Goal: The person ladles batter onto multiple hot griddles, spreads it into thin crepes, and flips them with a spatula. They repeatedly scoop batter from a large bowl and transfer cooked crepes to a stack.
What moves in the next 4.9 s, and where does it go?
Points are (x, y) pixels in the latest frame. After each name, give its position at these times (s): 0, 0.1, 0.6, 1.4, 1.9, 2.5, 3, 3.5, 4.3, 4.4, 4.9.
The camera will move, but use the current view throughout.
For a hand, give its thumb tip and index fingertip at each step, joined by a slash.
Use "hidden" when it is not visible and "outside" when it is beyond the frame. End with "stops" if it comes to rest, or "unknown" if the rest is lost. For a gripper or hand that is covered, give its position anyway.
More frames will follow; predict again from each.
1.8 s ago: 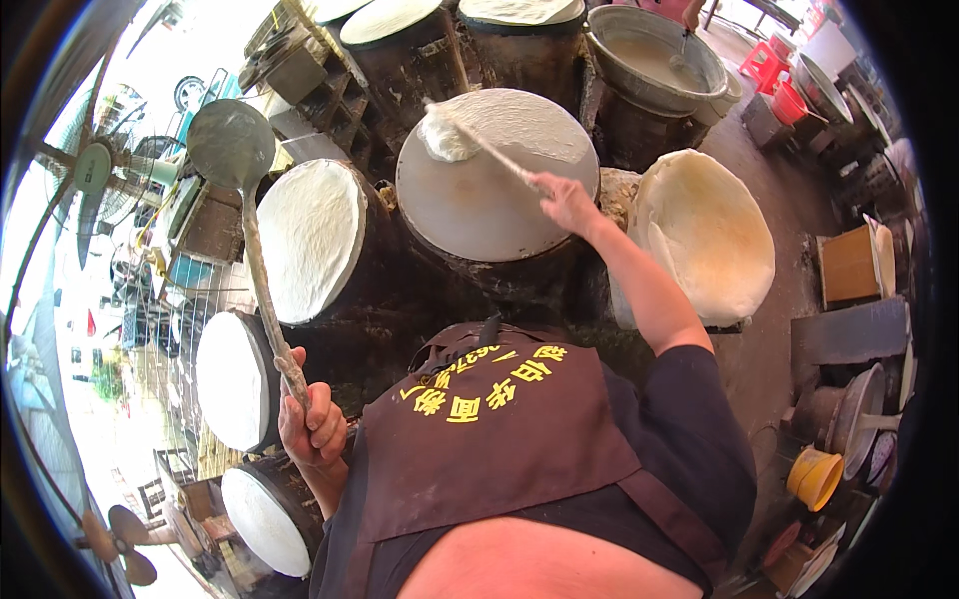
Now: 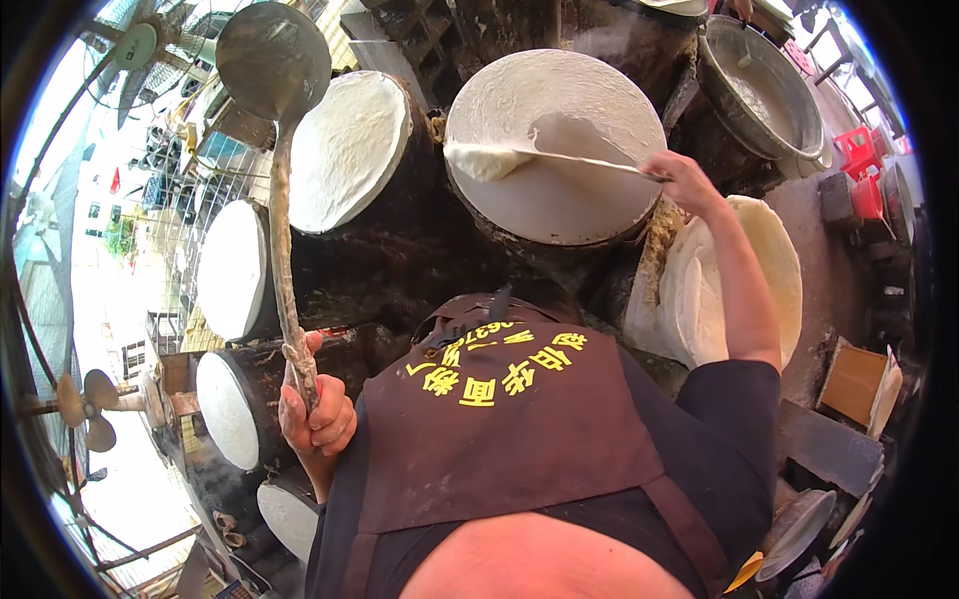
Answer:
long-handled metal ladle: (279, 187) (277, 186) (309, 190) (273, 234) (308, 247) (392, 222) (461, 201) (468, 188) (481, 211) (465, 214) (443, 259)
long flat spatula: (577, 159) (594, 151) (598, 151) (478, 201) (589, 242) (609, 231) (591, 199) (630, 217) (623, 179) (656, 178) (613, 141)
left hand: (279, 386)/(308, 325) (280, 385)/(310, 323) (303, 404)/(334, 331) (256, 386)/(283, 320) (266, 377)/(303, 332) (310, 381)/(357, 333) (350, 375)/(402, 326) (363, 377)/(404, 325) (366, 362)/(419, 326) (362, 366)/(407, 329) (365, 380)/(406, 356)
right hand: (664, 181)/(643, 168) (687, 182)/(672, 171) (692, 190)/(678, 178) (487, 277)/(496, 251) (568, 310)/(580, 284) (608, 301)/(622, 276) (628, 273)/(634, 244) (618, 284)/(644, 253) (624, 230)/(634, 197) (635, 247)/(649, 216) (624, 204)/(625, 176)

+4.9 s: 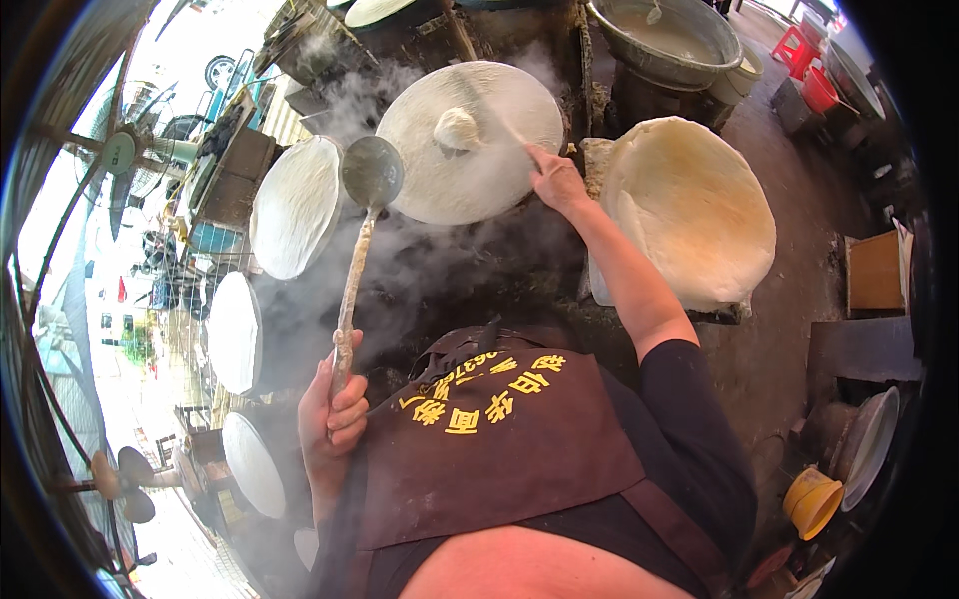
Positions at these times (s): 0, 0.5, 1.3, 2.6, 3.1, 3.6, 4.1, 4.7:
long-handled metal ladle: (361, 247) (382, 205) (396, 226) (258, 389) (277, 392) (279, 387) (287, 441) (287, 456)
long flat spatula: (502, 120) (538, 165) (496, 210) (303, 325) (279, 337) (299, 472) (327, 510) (337, 518)
thin round crepe: (234, 332) (234, 332) (234, 332) (234, 332) (234, 332) (234, 332) (233, 336) (186, 330)
left hand: (321, 361)/(354, 336) (372, 264)/(381, 256) (353, 287)/(376, 266) (278, 437)/(280, 414) (289, 447)/(295, 426) (295, 447)/(301, 430) (315, 493)/(320, 477) (325, 509)/(322, 491)
right hand: (534, 168)/(526, 145) (563, 235)/(566, 201) (523, 280)/(522, 244) (386, 362)/(357, 340) (331, 357)/(304, 341) (295, 414)/(285, 410) (259, 364)/(253, 370) (162, 314)/(157, 322)

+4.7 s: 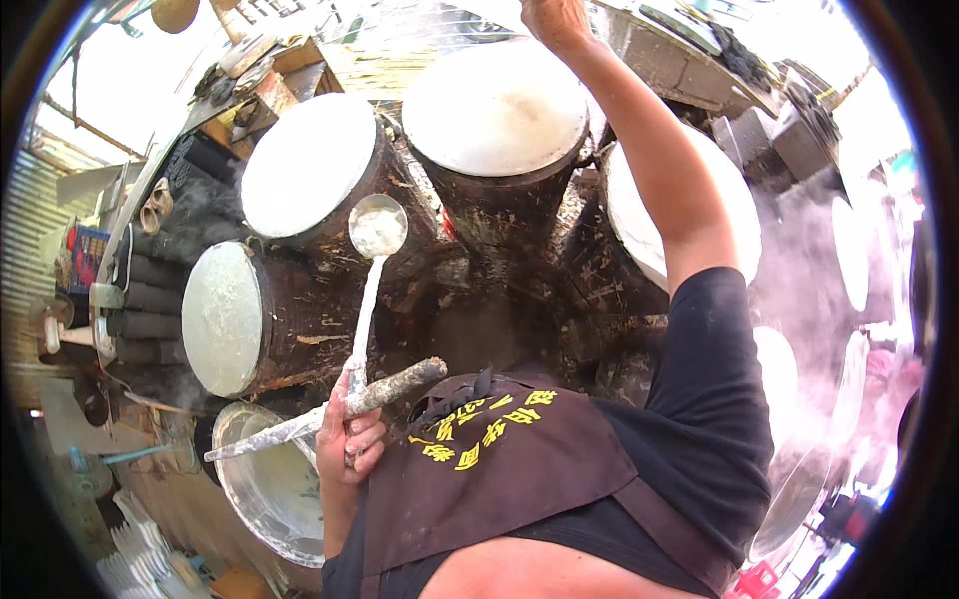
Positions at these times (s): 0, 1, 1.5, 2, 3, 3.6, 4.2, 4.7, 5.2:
long-handled metal ladle: (370, 288) (510, 381) (585, 427) (542, 393) (432, 285) (465, 252) (484, 300) (478, 379) (557, 424)
long flat spatula: (330, 413) (351, 431) (410, 471) (372, 435) (331, 377) (373, 362) (377, 383) (355, 423) (404, 474)
thin round crepe: (502, 37) (649, 483) (656, 551) (662, 570) (681, 566) (681, 566) (681, 566) (681, 566) hidden
thin round crepe: (704, 202) (704, 202) (704, 202) (704, 202) (694, 210) (715, 194) (742, 266) (648, 477) (691, 558)
left hand: (331, 392)/(348, 365) (361, 425)/(398, 402) (425, 466)/(465, 446) (390, 439)/(421, 407) (344, 364)/(372, 336) (373, 342)/(402, 318) (405, 375)/(425, 346) (353, 407)/(390, 416) (391, 470)/(437, 455)
right hand: outside (691, 530)/(700, 521) outside outside (677, 268)/(678, 245) (702, 226)/(697, 226) (783, 257)/(786, 251) (708, 457)/(712, 455) outside

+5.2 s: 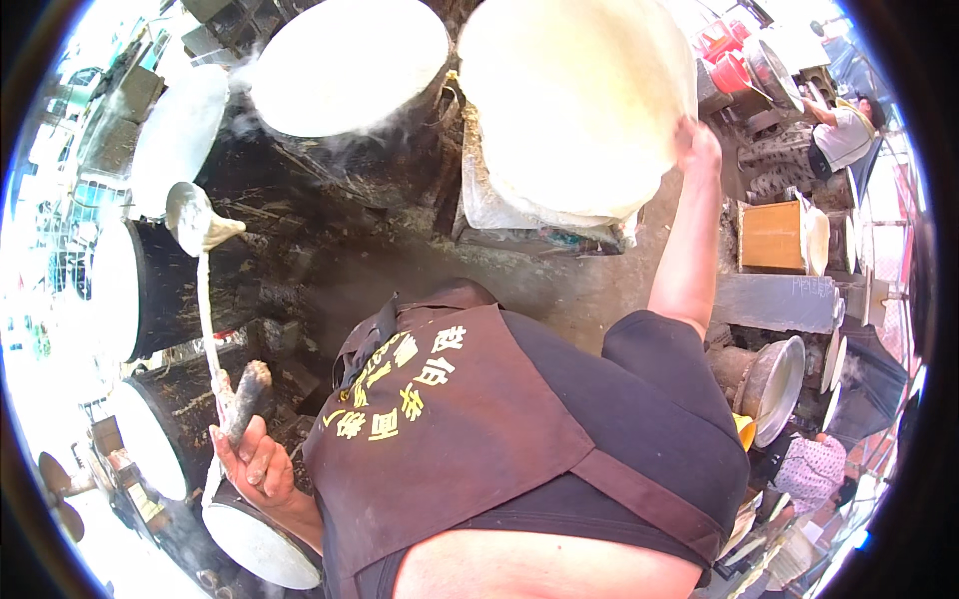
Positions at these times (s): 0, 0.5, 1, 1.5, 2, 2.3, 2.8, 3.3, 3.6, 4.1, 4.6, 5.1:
long-handled metal ladle: (202, 285) (190, 335) (283, 565) (426, 568) (459, 549) (439, 550) (456, 545) (440, 549) (441, 555) outside (457, 574) (442, 582)
long flat spatula: (235, 424) (275, 474) (389, 595) (395, 559) (408, 521) (424, 532) (428, 522) (428, 526) (425, 521) (398, 598) (414, 519) (446, 535)
thin round crepe: (577, 97) (566, 138) (500, 284) hidden hidden hidden hidden hidden hidden hidden hidden hidden
left hand: (213, 431)/(226, 391) (250, 488)/(262, 451) (373, 597)/(347, 571) (447, 555)/(445, 553) (473, 529)/(472, 539) (449, 533)/(449, 538) (469, 529)/(468, 531) (440, 533)/(439, 535) (465, 545)/(460, 545) outside (497, 557)/(486, 561) (474, 561)/(465, 568)
right hand: (680, 114)/(679, 113) (650, 168)/(653, 166) (267, 366)/(249, 347) (407, 526)/(402, 528) (416, 501)/(406, 502) (429, 515)/(422, 519) (431, 500)/(421, 504) (436, 506)/(426, 514) (425, 492)/(415, 498) (410, 544)/(397, 560) (406, 481)/(399, 486) (448, 507)/(438, 514)

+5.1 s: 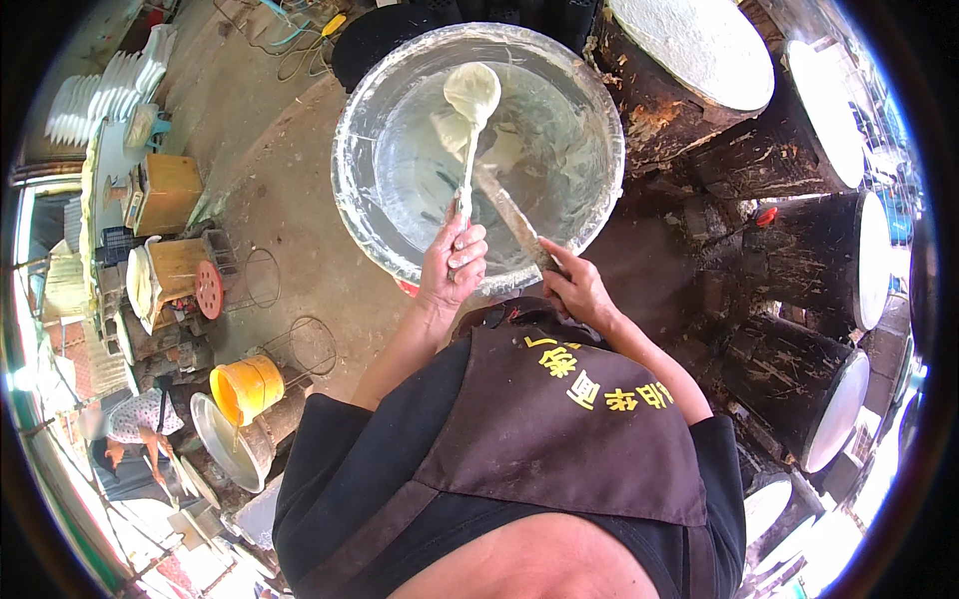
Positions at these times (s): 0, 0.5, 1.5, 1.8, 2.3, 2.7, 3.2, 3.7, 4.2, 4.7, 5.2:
long-handled metal ladle: (472, 142) (352, 42) (460, 139) (416, 146) (415, 152) (327, 77) (487, 168) (562, 172) (696, 205) (869, 235) (903, 306)
long flat spatula: (509, 213) (545, 215) (587, 240) (553, 136) (551, 161) (594, 95) (557, 184) (649, 220) (722, 265) (834, 309) (876, 363)
left hand: (457, 217)/(461, 197) (335, 201)/(346, 150) (430, 232)/(441, 213) (385, 268)/(383, 224) (363, 259)/(378, 225) (298, 257)/(310, 204) (442, 241)/(454, 224) (482, 280)/(501, 249) (619, 264)/(639, 234) (844, 227)/(842, 215) (890, 291)/(880, 292)
right hand: (547, 280)/(541, 244) (590, 275)/(583, 249) (631, 326)/(627, 293) (608, 218)/(597, 178) (611, 270)/(606, 236) (638, 240)/(641, 195) (620, 281)/(614, 249) (665, 304)/(668, 267) (713, 349)/(729, 325) (791, 374)/(809, 361) (852, 385)/(863, 380)

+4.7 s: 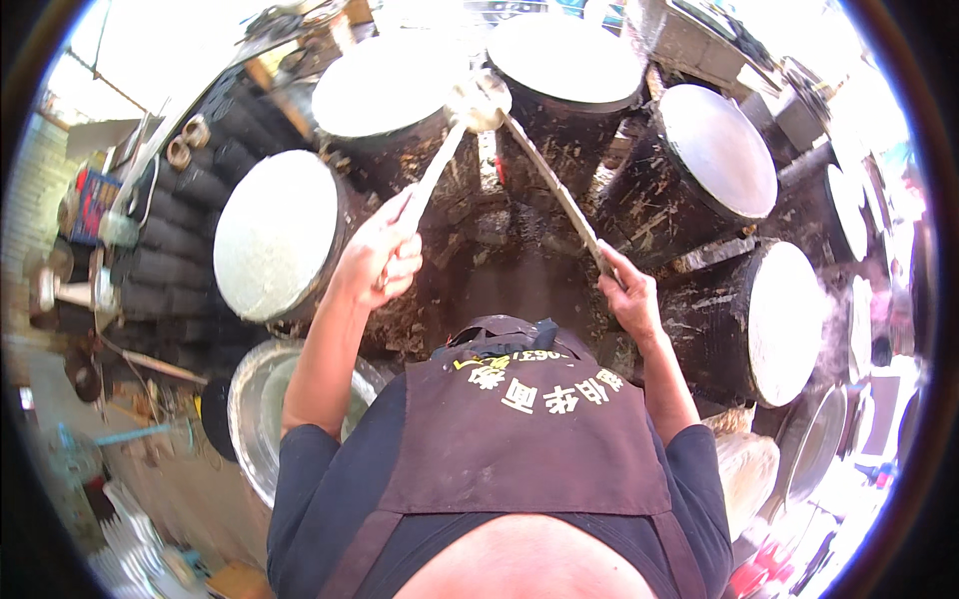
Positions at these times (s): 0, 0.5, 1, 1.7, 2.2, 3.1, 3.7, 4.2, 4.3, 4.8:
long-handled metal ladle: (450, 145) (605, 31) outside (569, 10) outside outside outside outside outside outside
long flat spatula: (557, 187) (664, 97) (639, 100) (647, 101) (625, 80) (590, 62) (552, 44) (582, 60) (598, 43) (556, 37)
left hand: (412, 219)/(419, 192) (579, 57)/(574, 79) (540, 0)/outside (540, 34)/(542, 27) (376, 21)/(389, 12) (343, 71)/(375, 52) (387, 60)/(410, 43) (419, 65)/(440, 52) (423, 63)/(444, 53) (438, 59)/(455, 51)
right hand: (604, 282)/(602, 248) (676, 152)/(678, 126) (647, 161)/(653, 137) (643, 151)/(654, 133) (619, 113)/(625, 96) (593, 88)/(595, 76) (580, 83)/(575, 66) (603, 85)/(595, 72) (614, 66)/(609, 53) (595, 67)/(585, 57)

